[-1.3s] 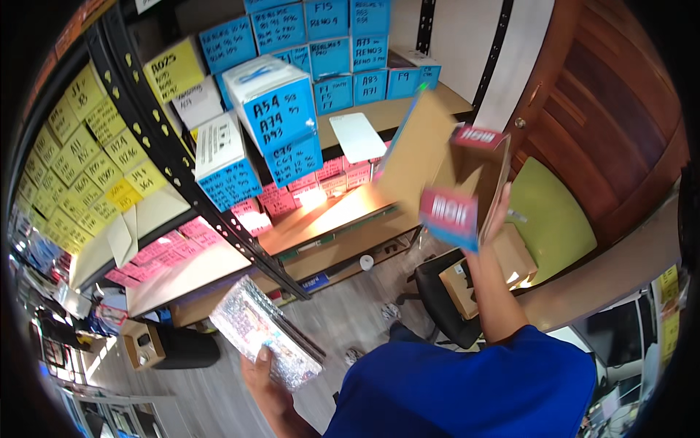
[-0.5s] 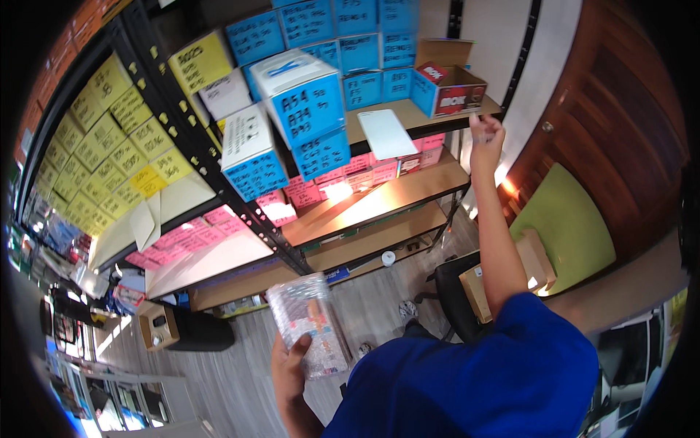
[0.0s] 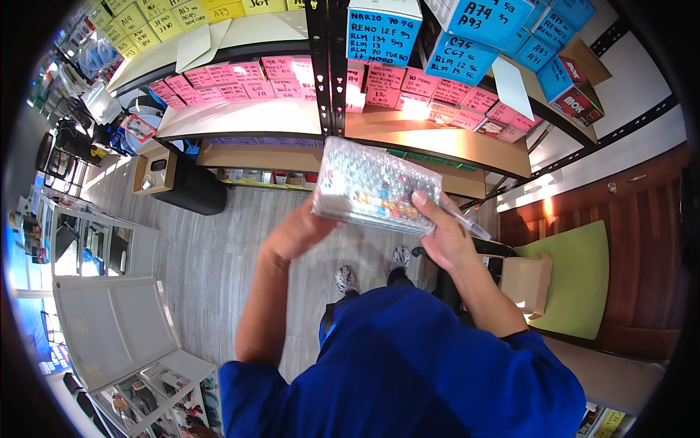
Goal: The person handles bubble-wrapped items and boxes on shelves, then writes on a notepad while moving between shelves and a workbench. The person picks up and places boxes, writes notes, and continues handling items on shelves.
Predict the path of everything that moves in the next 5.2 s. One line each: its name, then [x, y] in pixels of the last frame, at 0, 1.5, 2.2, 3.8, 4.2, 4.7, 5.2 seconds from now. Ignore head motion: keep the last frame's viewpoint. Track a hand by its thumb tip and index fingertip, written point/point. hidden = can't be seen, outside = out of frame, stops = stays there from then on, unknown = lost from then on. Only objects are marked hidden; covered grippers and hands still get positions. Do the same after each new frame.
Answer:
stack of bubble-wrapped phone screens: [378, 188] [310, 266] [309, 267] [327, 259] stops
clear ballpoint pen: [468, 223] [407, 297] [409, 301] [426, 303] [427, 295] [485, 261] [477, 265]
left hand: [330, 204]/[352, 181] [305, 295]/[313, 250] [306, 303]/[311, 256] [311, 306]/[307, 261] [315, 296]/[310, 252] [322, 285]/[318, 261] [323, 285]/[320, 262]
right hand: [411, 201]/[398, 181] [352, 268]/[350, 253] [355, 273]/[354, 258] [387, 263]/[391, 247] [388, 252]/[392, 238] [441, 214]/[421, 198] [432, 220]/[417, 209]

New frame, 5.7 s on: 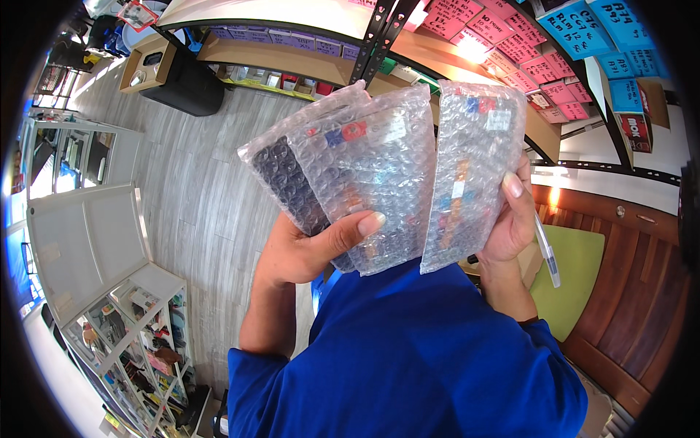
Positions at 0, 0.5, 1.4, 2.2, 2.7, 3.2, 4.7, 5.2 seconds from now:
stack of bubble-wrapped phone screens: [377, 177] [390, 170] [445, 163] [429, 158] [436, 173] [416, 163] [435, 180] [423, 172]
clear ballpoint pen: [545, 246] [488, 232] [524, 200] [522, 191] [535, 243] [538, 245] [540, 239] [505, 233]
left hand: [367, 224]/[363, 191] [394, 191]/[386, 157] [262, 145]/[347, 104] [330, 160]/[396, 198] [327, 147]/[337, 115] [320, 145]/[335, 98] [351, 150]/[369, 126] [367, 161]/[369, 124]
right hand: [513, 177]/[496, 161] [445, 178]/[438, 139] [485, 154]/[455, 138] [471, 152]/[449, 117] [515, 208]/[488, 165] [516, 217]/[484, 200] [506, 185]/[487, 147] [465, 177]/[453, 137]

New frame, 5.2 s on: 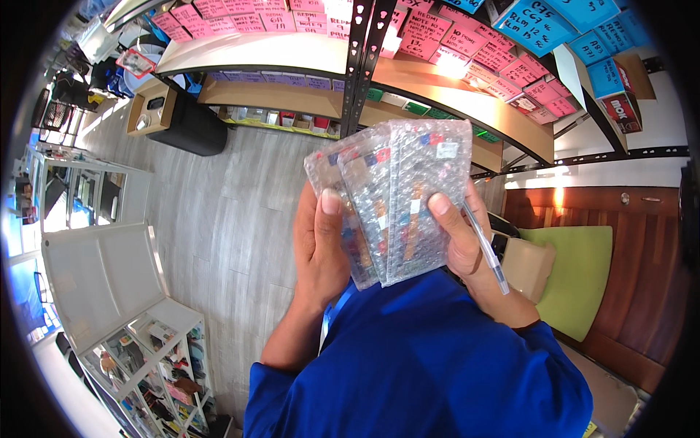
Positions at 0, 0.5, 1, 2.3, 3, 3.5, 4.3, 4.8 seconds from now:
stack of bubble-wrapped phone screens: [396, 199] [377, 196] [375, 196] [387, 184] [544, 179] [582, 170] [577, 132] [567, 106]
clear ballpoint pen: [485, 245] [476, 243] [429, 239] [442, 241] [562, 227] [595, 210] [595, 174] [586, 168]
left hand: [340, 197]/[343, 162] [331, 185]/[331, 161] [341, 176]/[356, 158] [386, 186]/[376, 165] [503, 146]/[501, 135] [515, 189]/[502, 181] [495, 145]/[481, 138] [460, 134]/[458, 131]
right hand: [437, 198]/[426, 161] [421, 194]/[404, 161] [385, 204]/[396, 157] [403, 224]/[397, 191] [548, 202]/[542, 172] [585, 192]/[580, 160] [584, 155]/[566, 122] [576, 136]/[556, 91]

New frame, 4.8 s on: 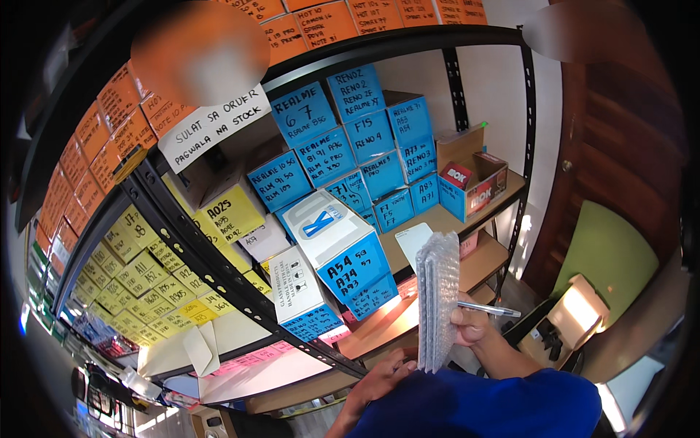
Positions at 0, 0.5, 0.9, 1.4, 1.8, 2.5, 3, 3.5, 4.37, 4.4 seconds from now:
red MOK cardboard box with blue label: [472, 184] [472, 184] [472, 184] [472, 184] [472, 184] [473, 175] [516, 163] [520, 269] [491, 243] [491, 243]
stack of bubble-wrapped phone screens: [437, 300] [496, 271] [518, 246] [525, 234] [545, 238] [539, 240] [605, 225] [627, 226] [580, 227] [578, 226]
clear ballpoint pen: [487, 309] [530, 292] [546, 273] [559, 256] [575, 260] [571, 256] [612, 243] [635, 251] [604, 246] [603, 246]
left hand: [415, 362]/[419, 353] [426, 362]/[429, 347] [432, 351]/[433, 337] [463, 339]/[461, 326] [504, 312]/[502, 300] [491, 192]/[485, 175] [537, 181]/[537, 175] [533, 288]/[531, 283] [524, 279]/[521, 261] [515, 264]/[512, 245]
right hand: [456, 315]/[427, 293] [508, 284]/[483, 262] [530, 261]/[504, 247] [539, 247]/[515, 232] [556, 252]/[538, 241] [553, 249]/[534, 239] [607, 232]/[593, 223] [626, 238]/[618, 220] [589, 238]/[579, 228] [587, 238]/[577, 228]

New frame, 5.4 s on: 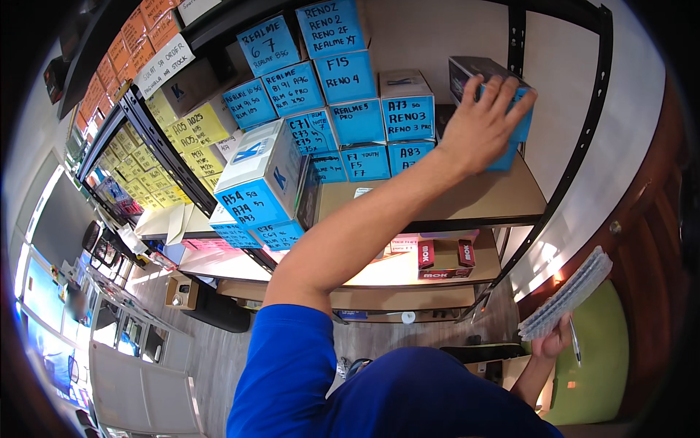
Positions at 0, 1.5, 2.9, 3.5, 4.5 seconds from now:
stack of bubble-wrapped phone screens: [565, 295] [545, 280] [537, 289] [534, 290] [542, 288]
clear ballpoint pen: [574, 342] [560, 325] [555, 335] [551, 340] [556, 336]
white K LCD box with blue A54 label: [260, 177] [170, 182] [476, 192] [482, 191] [461, 186]
dark box with blue Realme 7i label: [494, 96] [479, 114] stops
left hand: [501, 140]/[530, 94] [148, 253]/[128, 238] [480, 235]/[440, 176] [470, 109]/[449, 75] [473, 193]/[477, 146]
right hand: [564, 317]/[565, 294] [549, 300]/[545, 275] [540, 312]/[536, 282] [536, 312]/[534, 284] [545, 314]/[545, 289]

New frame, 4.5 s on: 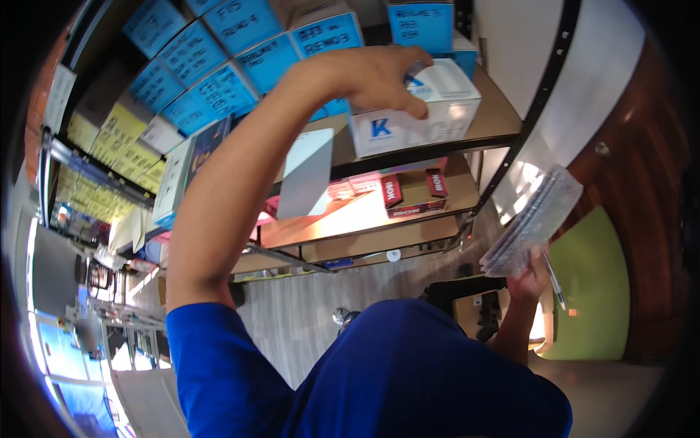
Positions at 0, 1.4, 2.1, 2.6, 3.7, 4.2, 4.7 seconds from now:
red MOK cardboard box with blue label: [415, 193] [422, 180] [409, 197] [399, 210] [405, 199] [412, 199] [464, 265]
stack of bubble-wrapped phone screens: [533, 222] [466, 207] [404, 190] [396, 200] hidden hidden hidden
clear ballpoint pen: [553, 278] [494, 251] [430, 210] [434, 218] [437, 225] hidden hidden
left hand: [432, 116]/[432, 62] [419, 189]/[400, 184] [374, 217]/[374, 211] [366, 201]/[369, 205] [395, 217]/[393, 189] [397, 224]/[389, 189] [437, 258]/[433, 180]
right hand: [539, 253]/[536, 222] [465, 226]/[468, 207] [411, 198]/[402, 183] [413, 201]/[416, 184] [432, 207]/[440, 189] [441, 215]/[448, 194] [514, 267]/[487, 245]

